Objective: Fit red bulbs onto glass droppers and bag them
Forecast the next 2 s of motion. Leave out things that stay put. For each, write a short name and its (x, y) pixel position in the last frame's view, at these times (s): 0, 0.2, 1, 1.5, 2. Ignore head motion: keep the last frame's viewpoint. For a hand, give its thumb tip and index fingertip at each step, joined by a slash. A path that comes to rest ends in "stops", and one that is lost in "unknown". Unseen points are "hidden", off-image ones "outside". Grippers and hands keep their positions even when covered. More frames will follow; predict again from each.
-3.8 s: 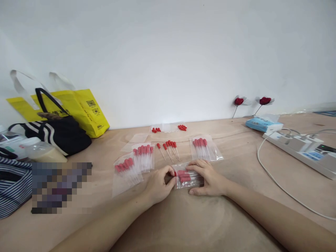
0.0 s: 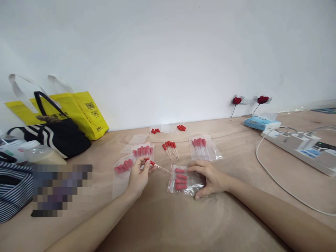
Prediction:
glass dropper with red bulb: (160, 167) (160, 166) (184, 171) hidden hidden
left hand: (152, 159)/(149, 158) (154, 161)/(151, 160) (175, 172)/(172, 172) (179, 175)/(176, 178) (178, 175)/(174, 166)
right hand: (199, 202)/(186, 172) (198, 202)/(186, 173) (199, 203)/(186, 171) (200, 203)/(187, 171) (196, 173)/(195, 169)

